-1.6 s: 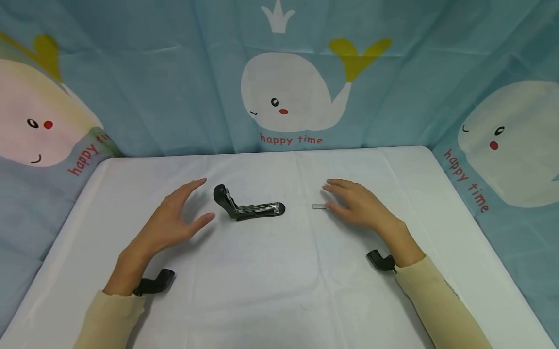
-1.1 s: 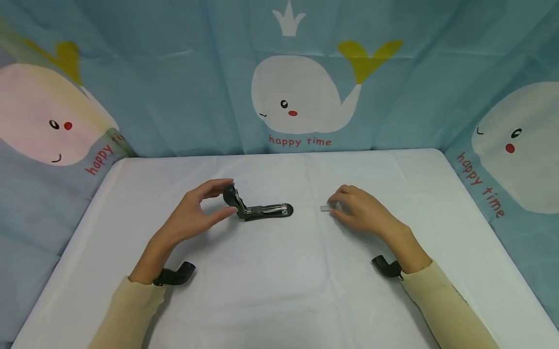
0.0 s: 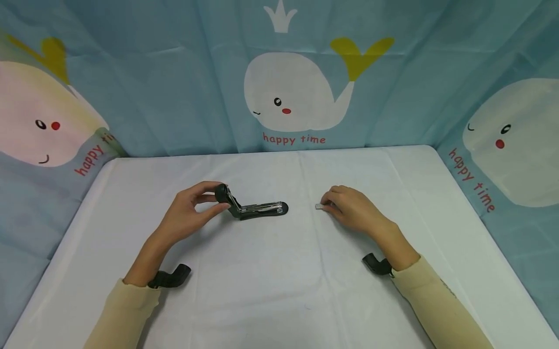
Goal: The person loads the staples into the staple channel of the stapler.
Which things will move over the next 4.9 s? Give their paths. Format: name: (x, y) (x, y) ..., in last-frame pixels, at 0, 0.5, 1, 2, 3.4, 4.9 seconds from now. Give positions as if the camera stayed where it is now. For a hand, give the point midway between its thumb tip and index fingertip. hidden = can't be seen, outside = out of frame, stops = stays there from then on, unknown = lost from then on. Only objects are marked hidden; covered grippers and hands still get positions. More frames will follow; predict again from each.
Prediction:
silver strip of staples: (321, 207) (305, 203) (286, 202) (271, 204) stops
right hand: (318, 208) (304, 206) (284, 204) (268, 206) (268, 207) (265, 210)

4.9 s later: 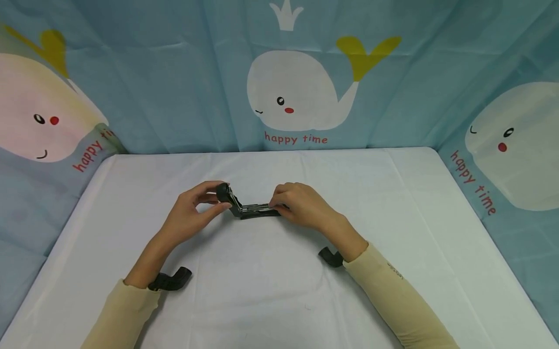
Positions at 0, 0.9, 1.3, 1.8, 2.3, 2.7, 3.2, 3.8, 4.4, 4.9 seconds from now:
right hand: (267, 210) (270, 210) (270, 211) (269, 210) (271, 210) (275, 209) stops

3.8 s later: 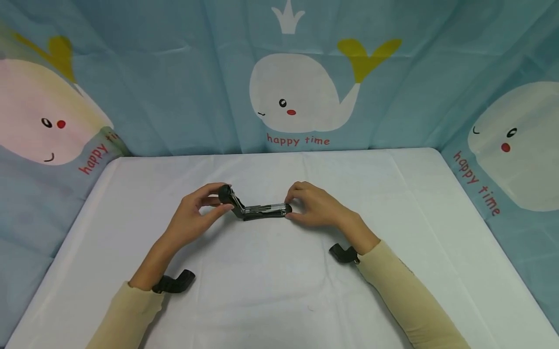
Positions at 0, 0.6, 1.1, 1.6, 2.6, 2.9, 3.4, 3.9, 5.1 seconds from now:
black stapler: (254, 210) (254, 210) (256, 210) (256, 210) (259, 209) (263, 208) (265, 206) (267, 203) (273, 204)
left hand: (223, 199) (225, 198) (225, 196) (227, 196) (242, 196) (250, 196) (257, 197) (264, 198) (273, 202)

